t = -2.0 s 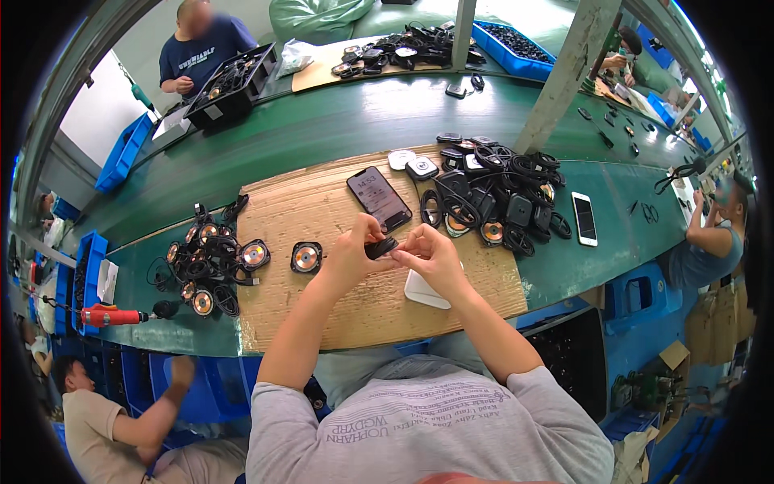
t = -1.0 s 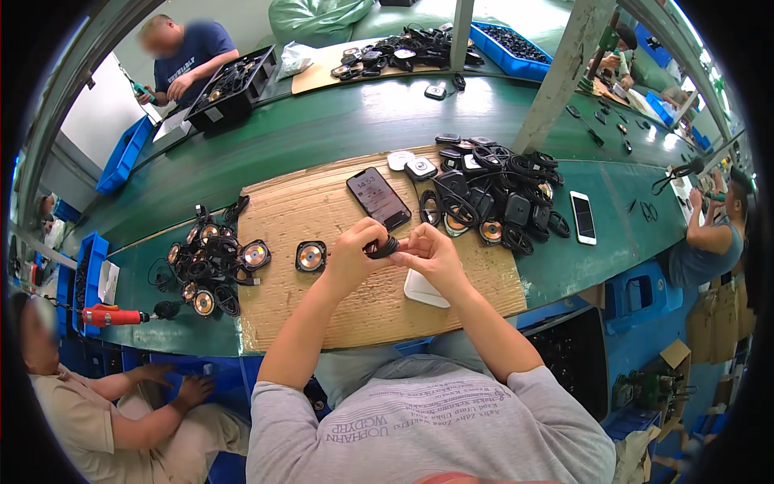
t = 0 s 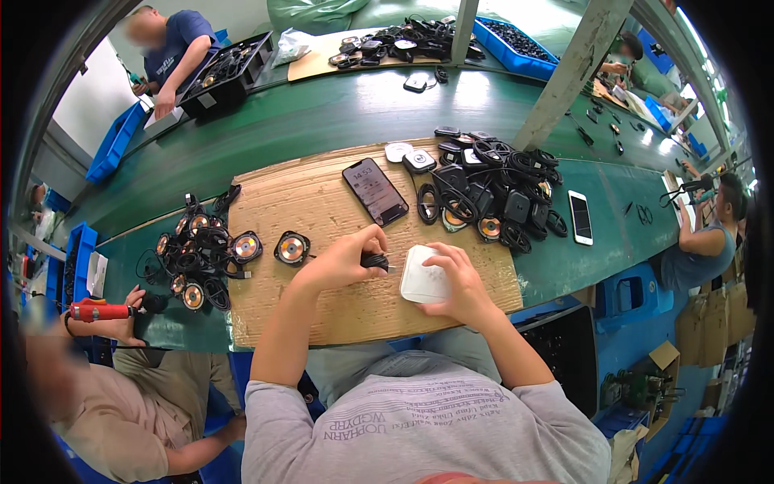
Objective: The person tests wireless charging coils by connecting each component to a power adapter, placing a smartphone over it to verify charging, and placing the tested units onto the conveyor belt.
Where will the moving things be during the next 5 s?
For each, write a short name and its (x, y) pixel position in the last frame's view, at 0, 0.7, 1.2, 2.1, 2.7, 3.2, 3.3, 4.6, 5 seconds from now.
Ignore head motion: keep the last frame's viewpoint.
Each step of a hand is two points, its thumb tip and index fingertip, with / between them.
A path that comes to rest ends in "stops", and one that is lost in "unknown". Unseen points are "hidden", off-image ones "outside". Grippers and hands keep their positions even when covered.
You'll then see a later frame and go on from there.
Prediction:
black smartphone: (375, 191) (375, 191) (375, 191) (358, 173) (358, 193) (372, 195) (366, 196) (361, 203) (361, 204)
black wireless charger with copper coil and cable: (291, 248) (300, 253) (307, 254) (344, 194) hidden hidden hidden hidden hidden
black square wireless charger with cable: (415, 85) (415, 85) (415, 85) (415, 85) (415, 85) (336, 67) (324, 60) (572, 208) (572, 208)
left hand: (383, 276)/(383, 250) (389, 287)/(394, 255) (314, 268)/(326, 225) (334, 186)/(348, 176) (346, 200)/(359, 186) (355, 201)/(368, 188) (356, 202)/(368, 189) (320, 189)/(367, 186) (319, 190)/(365, 187)
right hand: (424, 300)/(425, 264) (422, 300)/(417, 271) (410, 257)/(410, 217) (369, 208)/(378, 169) (365, 116)/(371, 98) (347, 86)/(352, 70) (342, 77)/(346, 62) (380, 252)/(386, 188) (380, 254)/(386, 189)

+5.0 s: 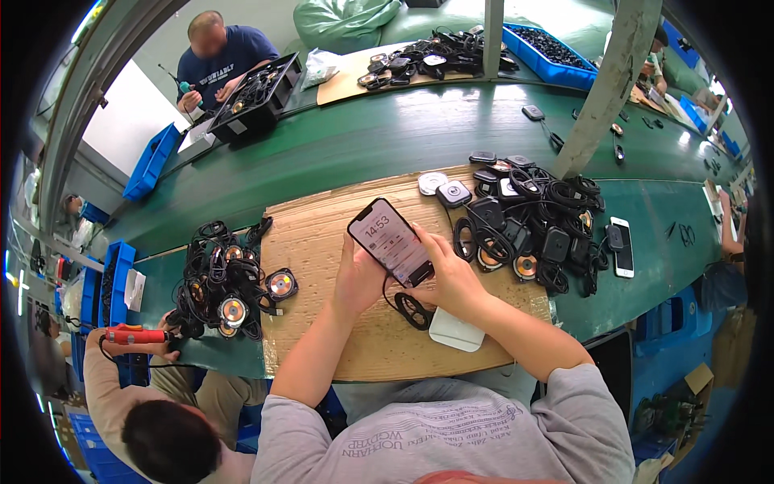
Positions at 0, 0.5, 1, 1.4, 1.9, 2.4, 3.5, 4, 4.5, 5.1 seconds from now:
black smartphone: (391, 242) (389, 242) (395, 247) (408, 242) (416, 247) stops
black wireless charger with copper coil and cable: hidden hidden hidden (350, 255) (347, 265) (233, 254) hidden hidden hidden hidden
black square wireless charger with cable: (532, 113) (532, 113) (532, 113) (532, 113) (532, 113) (532, 113) (532, 113) (532, 113) (410, 130) (331, 264)
left hand: (346, 230)/(395, 224) (346, 230)/(395, 223) (356, 228)/(396, 221) (340, 231)/(347, 228) (396, 302)/(404, 293) (234, 253)/(234, 238) (387, 240)/(394, 231) (379, 241)/(387, 231) (375, 233)/(378, 219) (405, 274)/(410, 261)
right hand: (411, 291)/(417, 226) (410, 291)/(416, 227) (401, 292)/(415, 225) (418, 281)/(423, 219) (448, 338)/(430, 290) (464, 346)/(458, 309) unknown

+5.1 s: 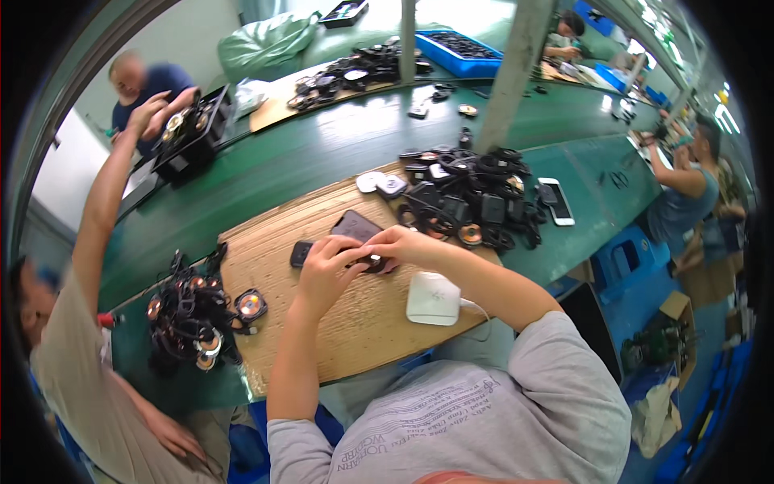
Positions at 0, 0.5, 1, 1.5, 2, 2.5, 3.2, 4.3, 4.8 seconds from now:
white power adapter: (433, 299) (433, 299) (423, 296) (410, 306) (412, 313) (424, 308) (435, 294) stops
black square wireless charger with cable: (302, 254) (324, 265) (324, 264) (330, 264) (332, 264) (327, 261) (321, 244) hidden hidden
left hand: (364, 265)/(367, 251) (360, 286)/(364, 277) (353, 294)/(359, 282) (364, 300)/(371, 295) (367, 305)/(377, 301) (389, 308)/(398, 296) (332, 243)/(302, 241) (333, 225)/(345, 209) (332, 229)/(345, 214)
right hand: (366, 250)/(362, 258) (365, 277)/(359, 269) (407, 302)/(407, 268) (406, 328)/(393, 288) (409, 339)/(392, 305) (423, 331)/(406, 294) (367, 261)/(363, 225) (366, 250)/(360, 207) (372, 259)/(357, 205)

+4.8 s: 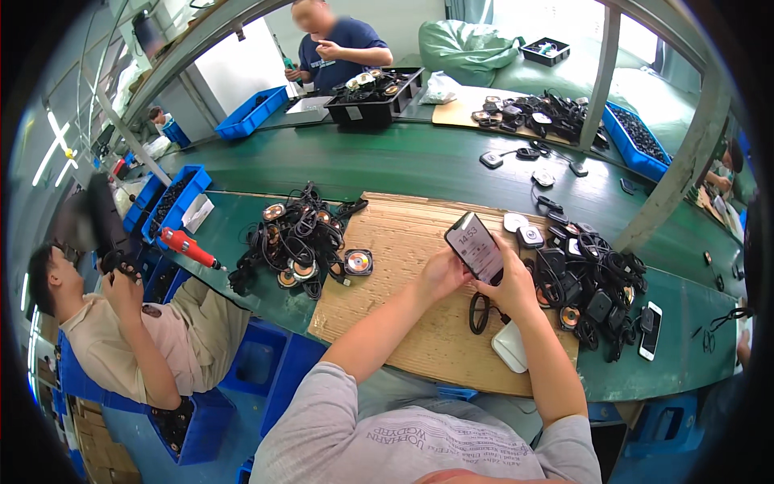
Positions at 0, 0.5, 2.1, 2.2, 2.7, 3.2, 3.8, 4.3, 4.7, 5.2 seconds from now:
black square wireless charger with cable: hidden hidden hidden hidden (447, 263) (425, 275) (418, 256) (320, 203) hidden hidden
bunch of black wireless chargers with cables: (541, 169) (541, 169) (541, 169) (541, 169) (541, 169) (541, 169) (541, 169) (541, 169) (541, 169) (441, 123)
left hand: (462, 243)/(480, 237) (459, 244)/(477, 238) (453, 239)/(475, 235) (450, 236)/(475, 232) (432, 227)/(455, 235) (480, 309)/(478, 304) (458, 302)/(464, 286) (332, 209)/(328, 186) (380, 215)/(386, 196) (428, 133)/(424, 135)
right hand: (480, 287)/(494, 235) (480, 288)/(493, 238) (474, 286)/(492, 237) (473, 286)/(490, 239) (473, 279)/(491, 236) (485, 291)/(492, 253) (501, 362)/(514, 328) (501, 363)/(513, 333) (502, 360)/(513, 333) (499, 366)/(510, 341)

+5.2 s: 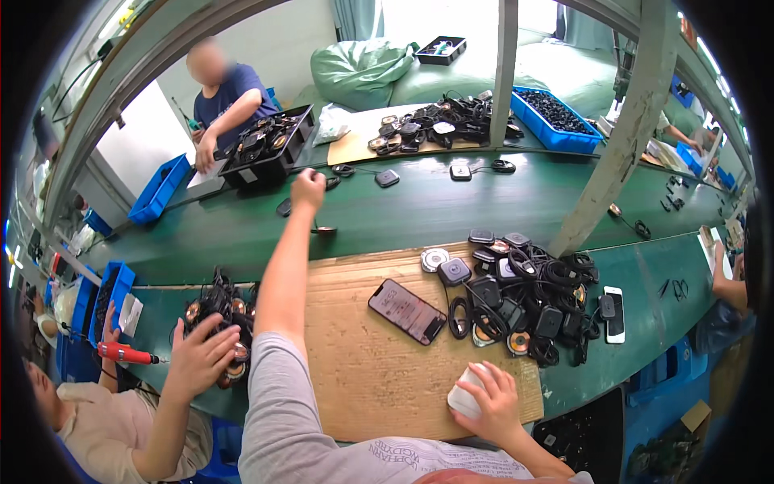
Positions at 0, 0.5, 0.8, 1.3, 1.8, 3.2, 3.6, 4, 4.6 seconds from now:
bunch of black wireless chargers with cables: (319, 184) (337, 170) (361, 170) (451, 141) (473, 178) hidden hidden hidden hidden
black square wireless charger with looped cable: (453, 271) (453, 271) (453, 271) (453, 271) (453, 271) (453, 271) (455, 268) (413, 281) (362, 302)
left hand: (324, 180)/(320, 182) (327, 191)/(325, 174) (340, 187)/(345, 174) (441, 159)/(433, 154) (436, 178)/(441, 166) (403, 327)/(409, 320) (393, 319)/(396, 308) (409, 336)/(412, 318) (373, 316)/(387, 334)
right hand: (458, 407)/(461, 383) (454, 407)/(459, 384) (453, 407)/(459, 384) (450, 406)/(457, 382) (448, 405)/(453, 379) (453, 374)/(456, 354) (450, 289)/(462, 288) (435, 299)/(433, 296) (411, 322)/(409, 295)

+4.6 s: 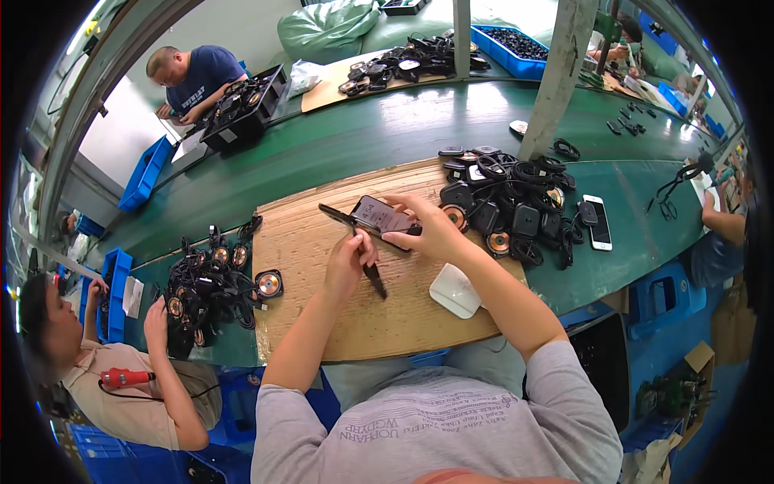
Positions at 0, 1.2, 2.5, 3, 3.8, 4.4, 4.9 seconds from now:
black square wireless charger with looped cable: (339, 215) (360, 231) (309, 241) (316, 239) (314, 249) (340, 229) (362, 241)
left hand: (352, 230)/(368, 246) (342, 232)/(354, 266) (308, 225)/(316, 244) (348, 233)/(356, 238) (357, 236)/(361, 243) (368, 266)/(367, 262) (387, 296)/(382, 289)
right hand: (389, 231)/(384, 206) (395, 213)/(385, 223) (370, 271)/(366, 255) (373, 271)/(367, 259) (374, 263)/(375, 259) (388, 259)/(387, 245) (454, 319)/(452, 284)

